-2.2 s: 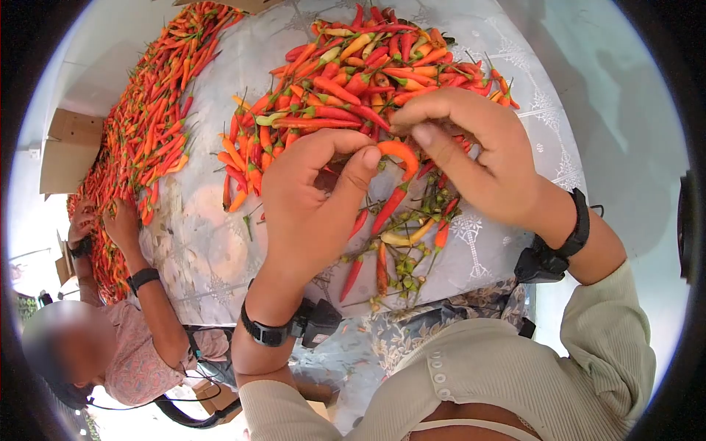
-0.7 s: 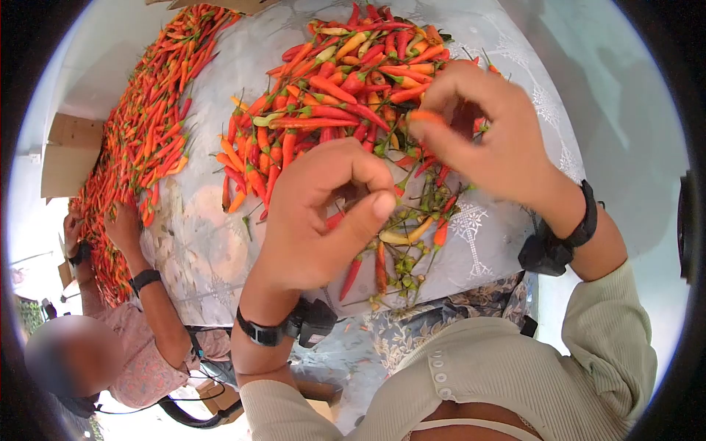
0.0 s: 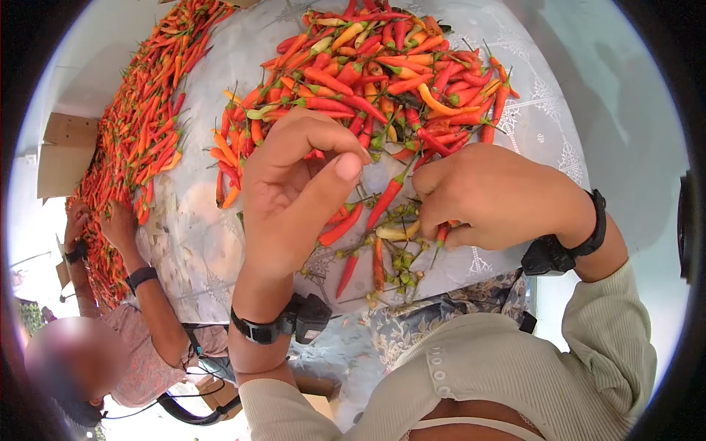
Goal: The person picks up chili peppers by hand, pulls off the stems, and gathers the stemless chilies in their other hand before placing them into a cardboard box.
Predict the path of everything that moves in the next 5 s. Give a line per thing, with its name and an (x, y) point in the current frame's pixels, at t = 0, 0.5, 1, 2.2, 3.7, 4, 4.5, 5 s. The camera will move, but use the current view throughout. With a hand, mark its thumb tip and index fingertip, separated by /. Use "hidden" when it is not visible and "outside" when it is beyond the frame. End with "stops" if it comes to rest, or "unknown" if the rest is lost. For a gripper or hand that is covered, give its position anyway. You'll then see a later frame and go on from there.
curved orange chili: (439, 122) (442, 157) (445, 160) (457, 92) (458, 145) (458, 151) (458, 176) (457, 165)
small orange-red chili: (442, 234) (414, 173) (412, 177) (443, 93) (438, 141) (440, 147) (436, 173) (436, 164)
long red chili: (385, 202) (385, 202) (385, 202) (389, 201) (403, 153) (405, 167) (405, 201) (403, 186)
left hand: (356, 166)/(358, 155) (398, 177)/(381, 164) (394, 188)/(378, 186) (400, 206)/(383, 191) (371, 155)/(367, 133) (389, 173)/(380, 148) (386, 200)/(381, 188) (379, 202)/(379, 191)
right hand: (455, 244)/(438, 228) (404, 195)/(411, 162) (405, 205)/(405, 174) (470, 22)/(392, 57) (396, 164)/(392, 152) (397, 195)/(410, 176) (406, 223)/(414, 210) (406, 198)/(403, 192)

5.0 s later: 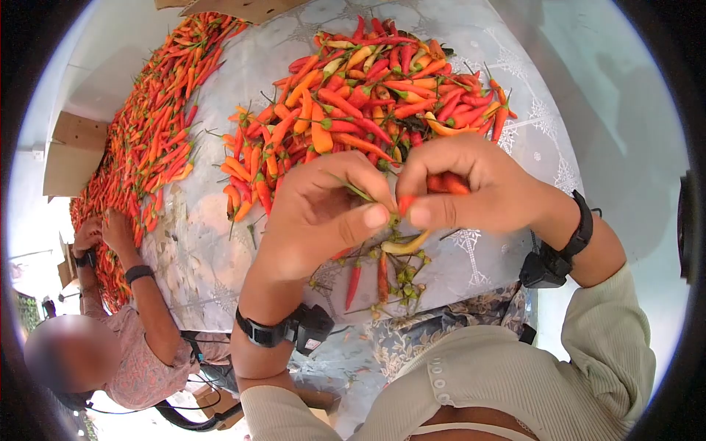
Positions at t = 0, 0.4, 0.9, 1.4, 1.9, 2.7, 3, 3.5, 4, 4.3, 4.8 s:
curved orange chili: (456, 185) (473, 122) (470, 126) (486, 119) (460, 169) (460, 178) (465, 161) (471, 133) (463, 150) (458, 160) (456, 168)
small orange-red chili: (437, 184) (455, 146) (451, 151) hidden hidden hidden hidden hidden hidden hidden hidden
long red chili: (407, 204) (450, 124) (449, 131) (456, 102) (440, 172) (441, 176) (458, 154) (470, 175) (457, 162) hidden hidden
plump orange chili: (321, 136) (321, 136) (320, 136) (380, 142) (419, 179) (429, 194) (458, 135) (447, 132) (442, 152) (439, 164) (435, 171)
long tapered orange chili: hidden hidden hidden hidden hidden hidden hidden hidden (353, 137) (433, 208) (415, 185)
left hand: (386, 218)/(386, 208) (353, 162)/(327, 165) (332, 151)/(304, 154) (371, 168)/(354, 141) (398, 193)/(380, 184) (397, 223)/(384, 226) (392, 195)/(378, 186) (295, 135)/(283, 136) (317, 139)/(310, 136) (391, 190)/(397, 179) (386, 189)/(385, 181)
right hand: (410, 215)/(407, 209) (449, 80)/(409, 101) (448, 85)/(410, 113) (436, 115)/(422, 109) (404, 216)/(404, 174) (414, 223)/(412, 201) (450, 92)/(428, 114) (429, 149)/(423, 146) (420, 126)/(420, 138) (402, 211)/(410, 180) (398, 210)/(413, 186)

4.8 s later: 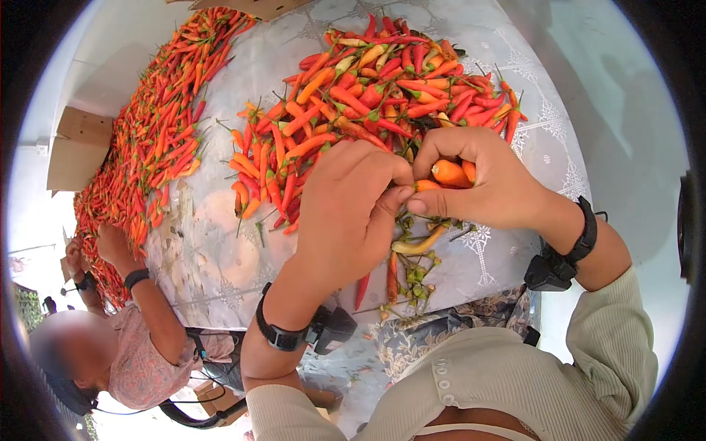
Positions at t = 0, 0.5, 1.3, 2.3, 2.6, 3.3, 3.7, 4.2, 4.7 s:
curved orange chili: (470, 170) (470, 182) (479, 167) (472, 186) (478, 175) (479, 165) (478, 145) stops
plump orange chili: (450, 173) (450, 186) (457, 168) (449, 179) (454, 173) (454, 167) (453, 142) (456, 144) (447, 140)
long tapered orange chili: (429, 186) (429, 201) (434, 188) (428, 192) (431, 192) (437, 194) (435, 153) (448, 154) (442, 163)
slender orange-red chili: (310, 144) (310, 144) (310, 144) (310, 144) (310, 144) (310, 144) (310, 144) (308, 141) (407, 164)
left hand: (400, 189)/(399, 182) (397, 202)/(397, 195) (406, 198)/(399, 186) (394, 200)/(396, 188) (395, 206)/(397, 193) (403, 227)/(407, 223) (418, 223)/(412, 208) (293, 158)/(275, 145) (387, 174)/(378, 149)
right hand: (412, 211)/(426, 187) (415, 233)/(429, 201) (419, 214)/(431, 178) (421, 210)/(422, 185) (420, 217)/(423, 186) (446, 182)/(418, 190) (437, 156)/(407, 147) (435, 179)/(429, 159) (425, 150)/(423, 162)

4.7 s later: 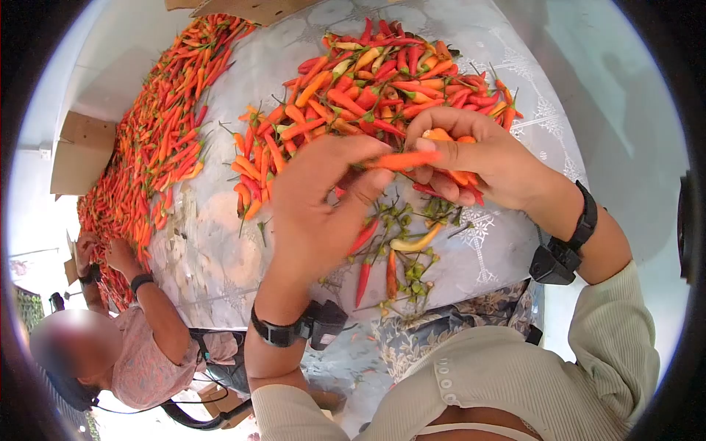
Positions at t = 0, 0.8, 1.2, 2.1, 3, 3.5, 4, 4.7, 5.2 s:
curved orange chili: (467, 140) (463, 161) (466, 179) (472, 204) (475, 151) hidden hidden hidden hidden
plump orange chili: (440, 137) (443, 161) (448, 183) (459, 216) (458, 157) hidden hidden hidden hidden
long tapered orange chili: (435, 159) (428, 170) (433, 197) (448, 236) (444, 170) hidden hidden hidden hidden
slender orange-red chili: (402, 161) (416, 180) (418, 211) (432, 256) hidden hidden hidden hidden hidden
thin orange chili: hidden hidden hidden hidden hidden (293, 127) (429, 179) (421, 195) (422, 223)
left hand: (383, 172)/(374, 147) (396, 186)/(388, 172) (404, 212)/(395, 204) (420, 263)/(407, 252) (281, 132)/(265, 156) (295, 148)/(280, 149) (406, 186)/(402, 166) (402, 202)/(394, 190) (416, 230)/(399, 223)
right hand: (418, 147)/(418, 159) (409, 203)/(415, 178) (417, 232)/(422, 211) (440, 275)/(430, 258) (427, 206)/(424, 178) (418, 144)/(426, 154) (420, 147)/(419, 151) (415, 219)/(421, 186) (425, 247)/(421, 213)

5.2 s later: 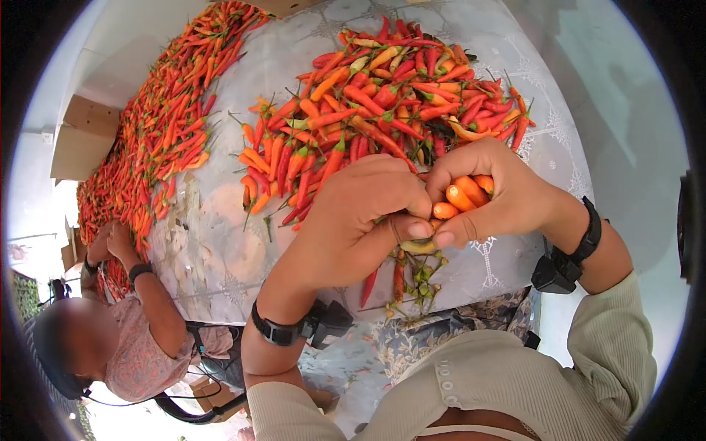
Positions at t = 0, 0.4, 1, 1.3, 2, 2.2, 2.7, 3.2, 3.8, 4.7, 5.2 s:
thin orange chili: (438, 225) (434, 192) (431, 187) (428, 188) (429, 204) (431, 204) (433, 186) (435, 188) (429, 185) (424, 200) (435, 160)
left hand: (432, 232)/(415, 224) (416, 205)/(409, 188) (411, 200)/(411, 181) (407, 198)/(406, 183) (400, 207)/(408, 199) (404, 206)/(406, 199) (408, 189)/(409, 184) (421, 187)/(418, 182) (410, 190)/(409, 179) (402, 202)/(401, 194) (386, 190)/(386, 183)
right hand: (441, 249)/(437, 215) (432, 216)/(439, 191) (433, 210)/(437, 180) (432, 207)/(436, 184) (432, 226)/(437, 198) (433, 227)/(437, 197) (434, 214)/(437, 181) (428, 207)/(438, 179) (425, 202)/(437, 177) (429, 216)/(434, 188) (429, 181)/(433, 160)

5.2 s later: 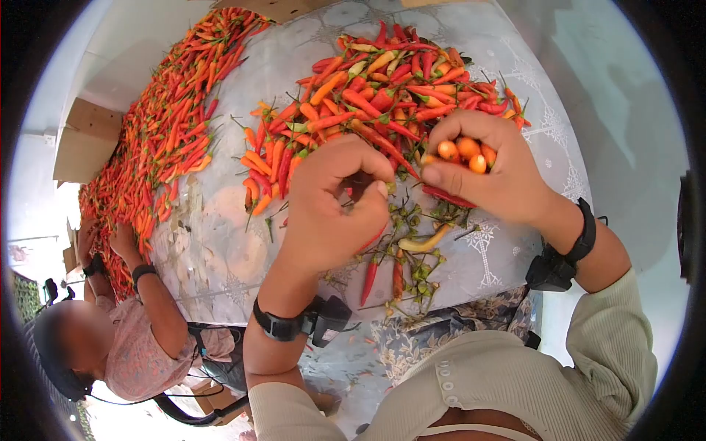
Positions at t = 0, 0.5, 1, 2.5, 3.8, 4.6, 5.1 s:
thin orange chili: (430, 160) (440, 138) hidden hidden hidden hidden hidden
narrow orange-red chili: (329, 121) (329, 121) (326, 125) (433, 222) (428, 165) (434, 166) (438, 171)
short orange-red chili: hidden hidden hidden hidden hidden (335, 131) (420, 179)
left hand: (383, 189)/(383, 182) (402, 191)/(406, 173) (316, 137)/(306, 125) (422, 229)/(412, 217) (355, 141)/(349, 131) (340, 130)/(321, 106) (416, 191)/(412, 161)
right hand: (424, 180)/(429, 160) (429, 151)/(434, 139) (428, 154)/(432, 140) (433, 241)/(435, 213) (423, 182)/(417, 166) (425, 193)/(423, 172) (422, 202)/(433, 175)

